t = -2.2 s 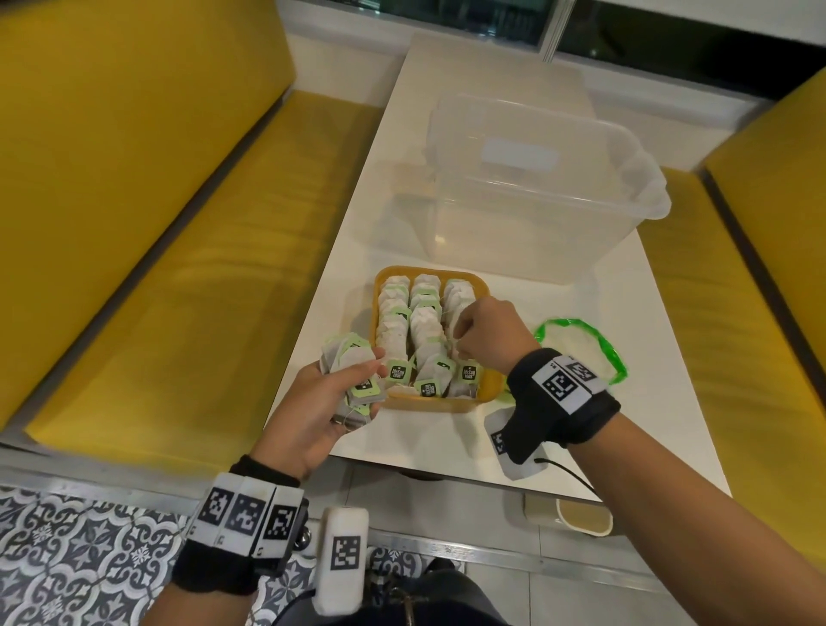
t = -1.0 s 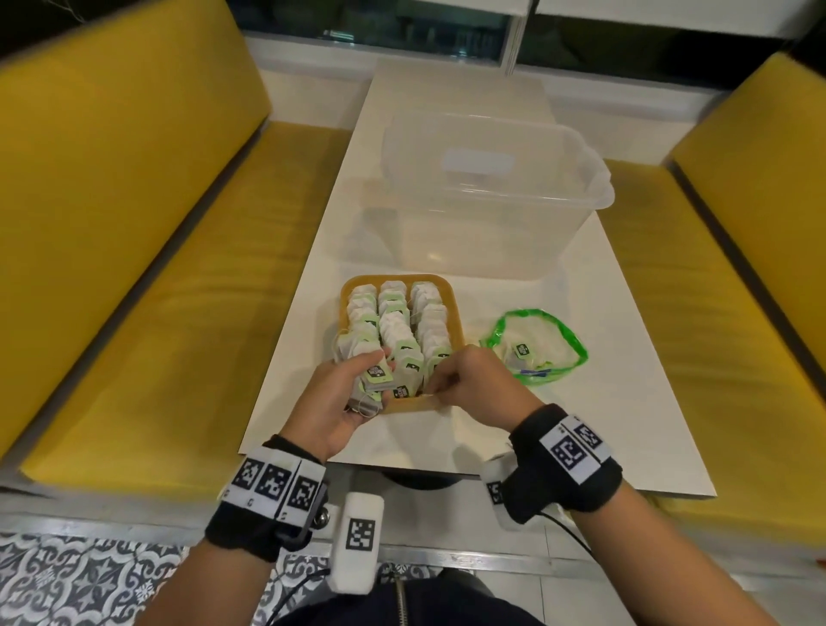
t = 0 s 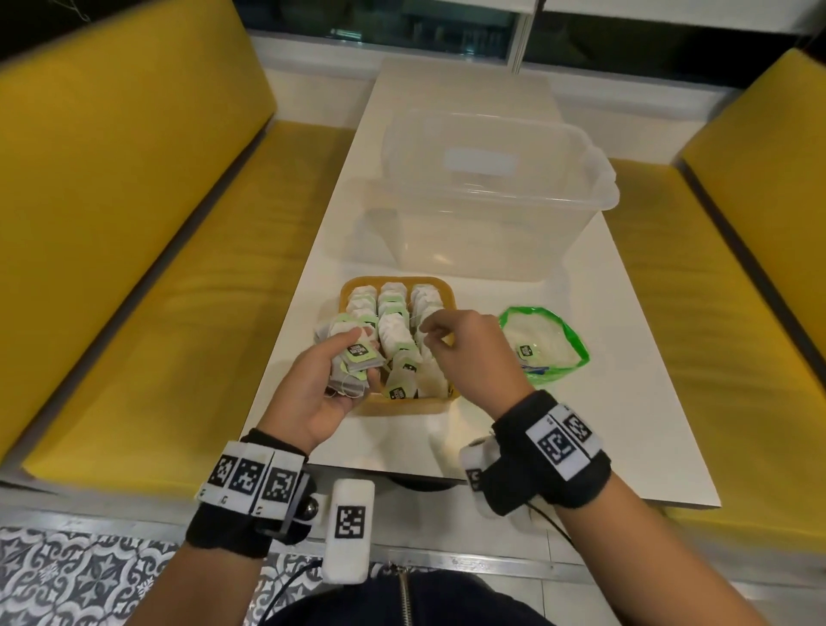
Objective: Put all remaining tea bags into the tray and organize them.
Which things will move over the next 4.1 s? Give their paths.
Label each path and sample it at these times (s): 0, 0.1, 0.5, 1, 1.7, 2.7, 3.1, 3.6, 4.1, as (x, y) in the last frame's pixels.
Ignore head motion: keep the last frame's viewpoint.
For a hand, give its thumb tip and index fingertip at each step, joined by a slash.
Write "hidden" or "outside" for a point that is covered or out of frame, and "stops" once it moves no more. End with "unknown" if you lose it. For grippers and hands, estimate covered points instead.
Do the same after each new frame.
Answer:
bunch of white tea bags with green tags: (348, 359) (344, 357) (338, 374) (336, 371) (330, 373) (388, 373) (394, 371) (401, 377) (385, 361)
white tea bag with green tag: hidden hidden hidden hidden hidden hidden hidden (423, 373) (424, 354)
left hand: (363, 330)/(373, 329) (356, 330)/(367, 328) (348, 344)/(359, 340) (348, 344)/(356, 340) (341, 343)/(350, 339) (389, 343)/(402, 324) (412, 374)/(403, 332) (398, 354)/(406, 331) (393, 330)/(398, 320)
right hand: (432, 336)/(419, 333) (427, 349)/(419, 339) (417, 344)/(409, 342) (413, 324)/(399, 320) (391, 318)/(377, 313) (413, 366)/(407, 357) (442, 349)/(429, 333) (427, 361)/(436, 354) (418, 352)/(415, 345)

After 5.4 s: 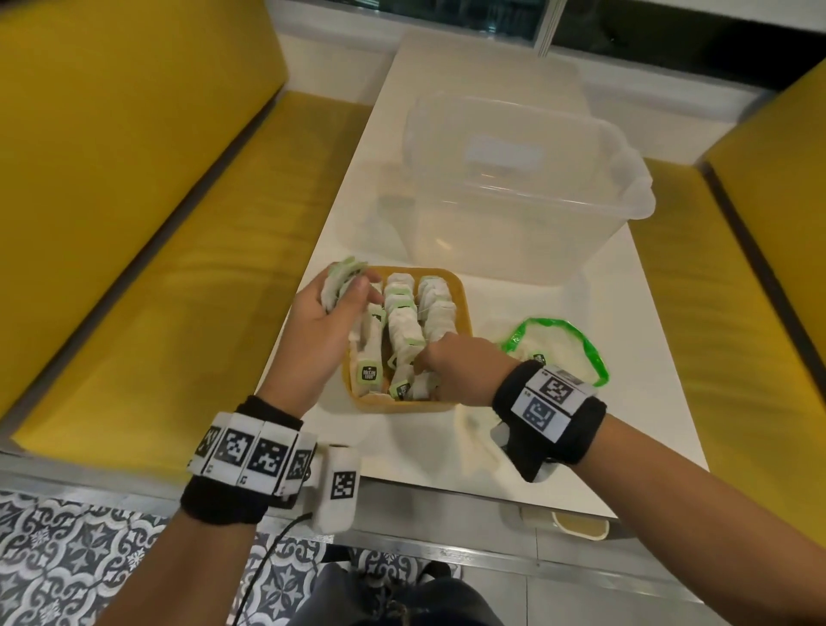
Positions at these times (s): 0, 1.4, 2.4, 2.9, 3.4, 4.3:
bunch of white tea bags with green tags: (342, 283) (394, 406) (387, 406) (391, 406) (344, 339) (361, 399)
white tea bag with green tag: hidden hidden (434, 380) (442, 384) (439, 353) (399, 385)
left hand: (361, 274)/(379, 277) (399, 407)/(403, 389) (394, 408)/(399, 390) (399, 406)/(403, 389) (367, 338)/(363, 337) (360, 408)/(374, 390)
right hand: (425, 383)/(413, 366) (442, 371)/(440, 373) (435, 333)/(430, 344) (448, 375)/(429, 377) (452, 341)/(435, 348) (406, 397)/(392, 392)

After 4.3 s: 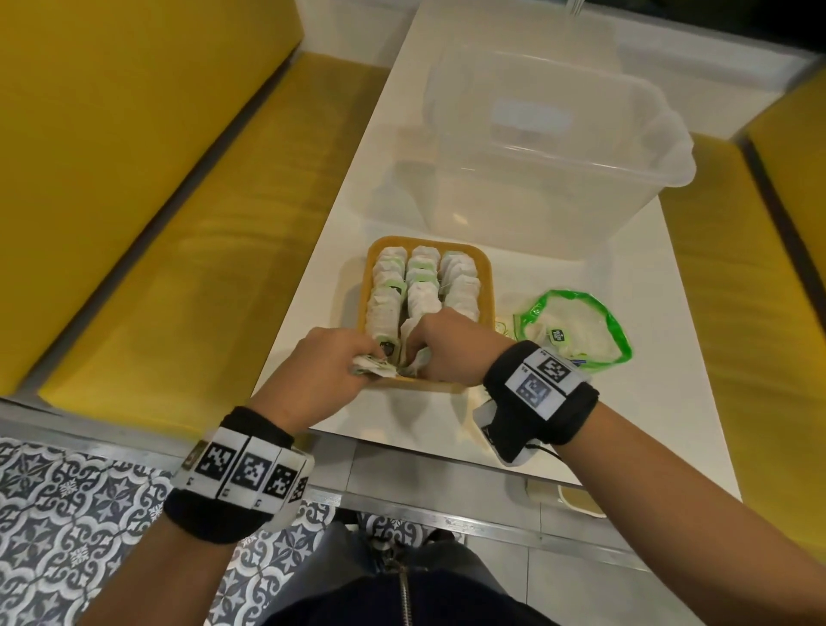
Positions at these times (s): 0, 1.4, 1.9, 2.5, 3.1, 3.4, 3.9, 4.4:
bunch of white tea bags with green tags: (374, 367) (346, 312) (350, 341) (344, 334) (362, 343) (363, 342) (385, 270) (365, 287)
white tea bag with green tag: (413, 354) (410, 325) (384, 360) hidden hidden hidden hidden hidden
white tea bag with green tag: hidden hidden hidden (423, 377) (423, 380) (416, 371) (424, 293) (405, 270)
left hand: (374, 375)/(388, 357) (361, 311)/(366, 316) (367, 349)/(370, 340) (365, 337)/(366, 329) (379, 349)/(379, 336) (383, 345)/(380, 332) (415, 218)/(423, 243) (388, 303)/(402, 275)
right hand: (420, 366)/(406, 361) (420, 313)/(417, 317) (387, 355)/(397, 360) (458, 318)/(448, 311) (428, 381)/(411, 378) (428, 368)/(417, 365) (432, 275)/(429, 275) (410, 250)/(404, 256)

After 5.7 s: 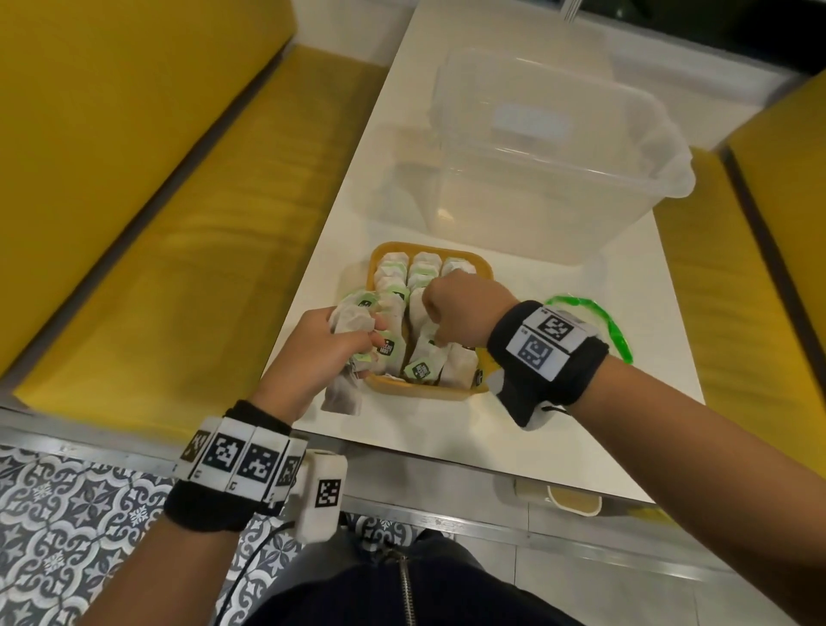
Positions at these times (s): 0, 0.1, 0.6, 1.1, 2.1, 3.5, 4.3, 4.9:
bunch of white tea bags with green tags: (354, 328) (353, 327) (354, 334) (346, 337) (340, 339) (340, 334) (337, 336) (333, 345)
left hand: (369, 341)/(385, 324) (368, 341)/(384, 327) (378, 354)/(386, 337) (367, 354)/(379, 336) (358, 356)/(373, 338) (361, 347)/(373, 331) (357, 354)/(369, 336) (350, 359)/(366, 346)
right hand: (438, 329)/(437, 315) (445, 329)/(446, 314) (446, 321)/(446, 313) (458, 331)/(457, 333) (411, 382)/(412, 377) (441, 342)/(435, 341) (459, 344)/(453, 338) (456, 348)/(458, 346)

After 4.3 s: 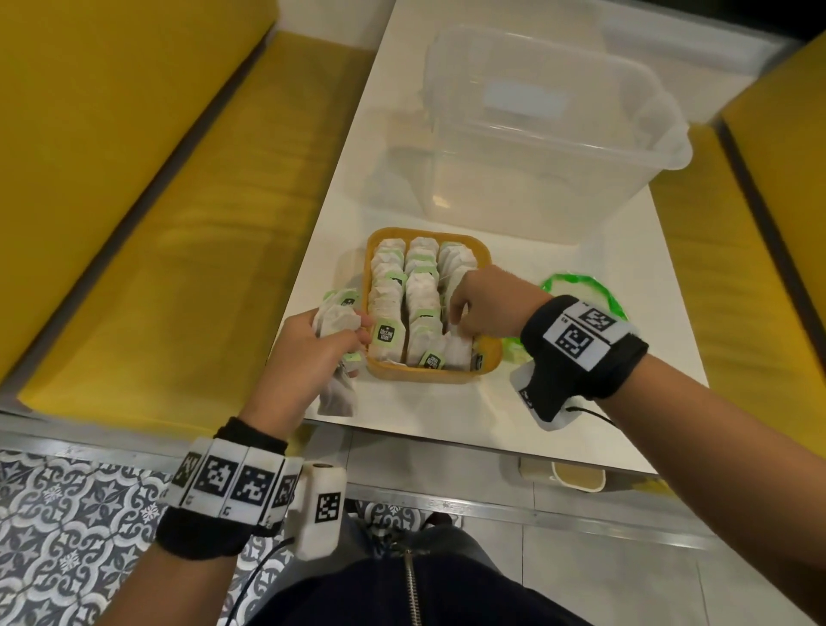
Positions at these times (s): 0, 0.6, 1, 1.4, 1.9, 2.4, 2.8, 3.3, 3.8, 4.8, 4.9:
bunch of white tea bags with green tags: (338, 323) (335, 332) (353, 341) (360, 346) (366, 345) stops
left hand: (359, 340)/(371, 322) (353, 346)/(368, 331) (370, 356)/(388, 343) (376, 365)/(389, 354) (381, 363)/(395, 352) (377, 355)/(391, 341) (382, 354)/(390, 345) (375, 355)/(391, 343) (378, 356)/(392, 346) stops
right hand: (461, 326)/(454, 321) (458, 331)/(459, 328) (455, 340)/(459, 342) (466, 321)/(463, 325) (464, 310)/(462, 315) (476, 305)/(484, 298) (472, 310)/(444, 247) (449, 312)/(430, 273) (446, 315)/(426, 263) (453, 328)/(437, 277) (451, 328)/(435, 277)

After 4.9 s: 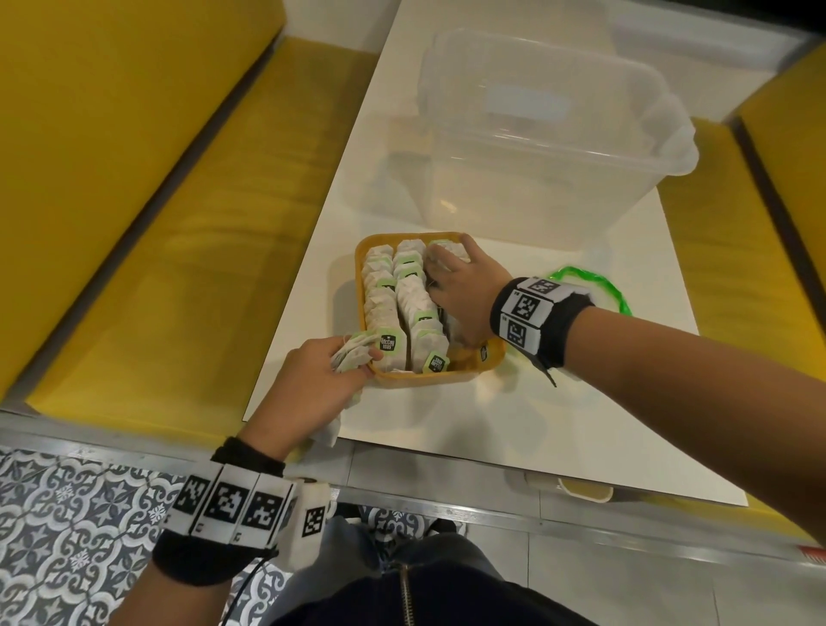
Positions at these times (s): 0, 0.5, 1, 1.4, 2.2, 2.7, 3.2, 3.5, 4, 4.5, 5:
bunch of white tea bags with green tags: (355, 352) (339, 355) (354, 304) (386, 278) (412, 318) (416, 293) (411, 278) (413, 269) (412, 273) (415, 284) (372, 341)
white paper tea bag: hidden hidden (387, 356) (437, 326) (570, 208) (576, 155) (513, 180) (481, 243) (425, 262) (456, 294) (493, 219)
left hand: (371, 368)/(385, 358) (362, 367)/(370, 347) (369, 291)/(379, 272) (410, 263)/(411, 247) (442, 334)/(453, 308) (426, 262)/(441, 267) (416, 260)/(440, 247) (424, 256)/(439, 242) (439, 279)/(452, 254) (444, 291)/(449, 258) (395, 358)/(410, 344)
right hand: (448, 338)/(432, 285) (450, 336)/(430, 279) (406, 317)/(407, 309) (449, 326)/(433, 325) (595, 203)/(589, 199) (588, 168)/(604, 145) (521, 192)/(530, 166) (481, 249)/(466, 223) (446, 308)/(426, 254) (464, 281)/(461, 263) (514, 200)/(519, 202)

